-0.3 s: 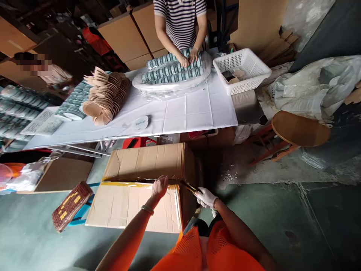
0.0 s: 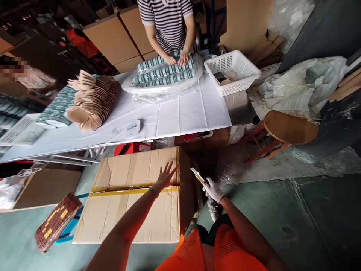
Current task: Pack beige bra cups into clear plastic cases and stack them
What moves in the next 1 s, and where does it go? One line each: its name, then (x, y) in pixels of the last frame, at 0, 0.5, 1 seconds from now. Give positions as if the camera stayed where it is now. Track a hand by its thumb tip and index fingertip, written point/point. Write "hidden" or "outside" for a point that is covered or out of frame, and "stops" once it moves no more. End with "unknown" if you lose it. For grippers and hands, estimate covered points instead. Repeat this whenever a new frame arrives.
yellow and black utility knife: (200, 178) (188, 170) (189, 183)
left hand: (171, 182)/(177, 165) (171, 183)/(175, 181) (171, 182)/(173, 180)
right hand: (203, 184)/(203, 183) (189, 172)/(189, 174) (192, 187)/(192, 187)

